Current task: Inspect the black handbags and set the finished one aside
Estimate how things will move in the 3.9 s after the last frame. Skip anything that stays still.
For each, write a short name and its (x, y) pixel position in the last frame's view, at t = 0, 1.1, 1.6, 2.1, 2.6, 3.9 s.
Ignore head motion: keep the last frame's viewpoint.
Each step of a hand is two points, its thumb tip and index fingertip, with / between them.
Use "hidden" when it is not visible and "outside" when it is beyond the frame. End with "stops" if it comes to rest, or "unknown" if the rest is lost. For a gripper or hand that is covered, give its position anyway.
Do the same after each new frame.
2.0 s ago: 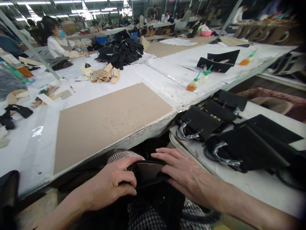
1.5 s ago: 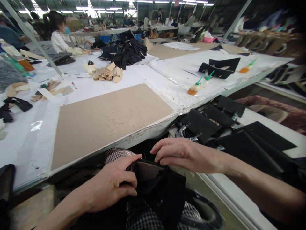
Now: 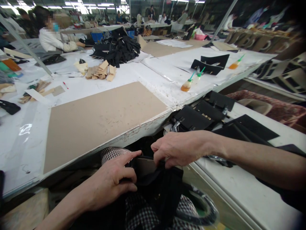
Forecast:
black handbag with wrapped handles: (158, 188) (155, 189) (153, 186) (156, 186) (162, 181) (156, 181)
left hand: (134, 186)/(131, 189) (140, 187)/(137, 189) (129, 179)/(128, 183) (151, 159)/(158, 155) (161, 162)/(158, 163) (137, 166)/(142, 163)
right hand: (168, 166)/(159, 168) (150, 160)/(154, 160) (159, 151)/(152, 145) (169, 182)/(166, 186) (171, 176)/(166, 178) (173, 172)/(159, 161)

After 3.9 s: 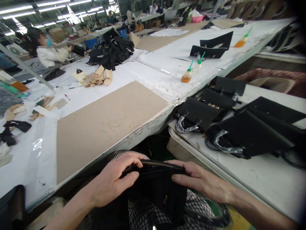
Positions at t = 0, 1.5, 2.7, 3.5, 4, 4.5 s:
black handbag with wrapped handles: (157, 188) (148, 194) (142, 204) (144, 203) (142, 205) (139, 207)
left hand: (137, 174)/(141, 170) (138, 169)/(127, 169) (118, 190)/(120, 187) (116, 188)/(117, 192) (106, 195)/(96, 210) outside
right hand: (174, 177)/(160, 166) (146, 169)/(151, 174) (131, 186)/(131, 187) (118, 189)/(124, 189) (124, 178)/(133, 181) (125, 182)/(136, 184)

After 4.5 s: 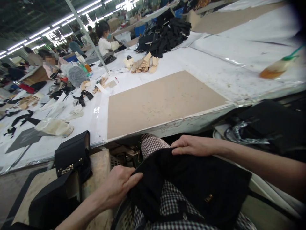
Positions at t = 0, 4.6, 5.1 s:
black handbag with wrapped handles: (186, 178) (168, 154) (168, 156)
left hand: (142, 173)/(129, 186) (145, 150)/(147, 155) (147, 150)/(146, 157)

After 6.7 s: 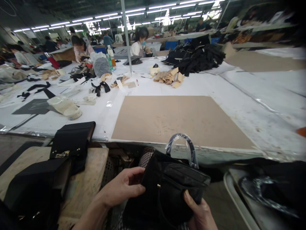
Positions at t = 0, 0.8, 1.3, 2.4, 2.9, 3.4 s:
black handbag with wrapped handles: (165, 193) (167, 193) (168, 192) (167, 195) (169, 193) (175, 195)
left hand: (148, 193)/(155, 175) (150, 180)/(153, 183) (149, 182)/(150, 182) (154, 166)/(149, 180) (154, 177)/(153, 176) (154, 183)/(157, 180)
right hand: (185, 190)/(179, 182) (187, 188)/(184, 179) (187, 191)/(186, 183) (187, 191)/(184, 181) unknown

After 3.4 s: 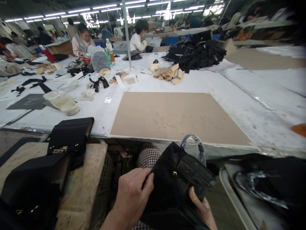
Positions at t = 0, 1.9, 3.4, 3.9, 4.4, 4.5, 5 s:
black handbag with wrapped handles: (173, 188) (183, 179) (30, 151) outside outside outside hidden
black handbag with gold clasp: (70, 139) (70, 139) (70, 139) (70, 139) (95, 136) (106, 126) (153, 152)
left hand: (153, 177)/(156, 175) (150, 171)/(160, 162) (9, 158)/(23, 156) (20, 139)/(22, 138) (79, 120)/(78, 124) (84, 113)/(86, 115) (139, 143)/(149, 143)
right hand: (188, 185)/(186, 181) (202, 175)/(201, 167) unknown

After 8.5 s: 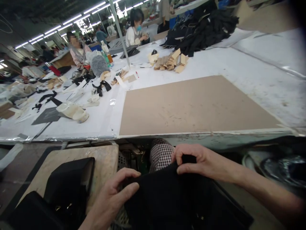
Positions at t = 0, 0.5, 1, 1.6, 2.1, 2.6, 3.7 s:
black handbag with gold clasp: (172, 201) (176, 205) (177, 201) (187, 202) (186, 206) (182, 206) hidden
left hand: (135, 186)/(139, 180) (145, 189)/(142, 185) (149, 182)/(146, 180) (162, 176)/(162, 181) (173, 180)/(171, 183) (167, 180)/(157, 188) unknown
right hand: (178, 170)/(183, 167) (186, 175)/(194, 174) (186, 168)/(194, 169) (194, 173)/(202, 174) (191, 171)/(194, 169) (194, 173)/(197, 169) unknown

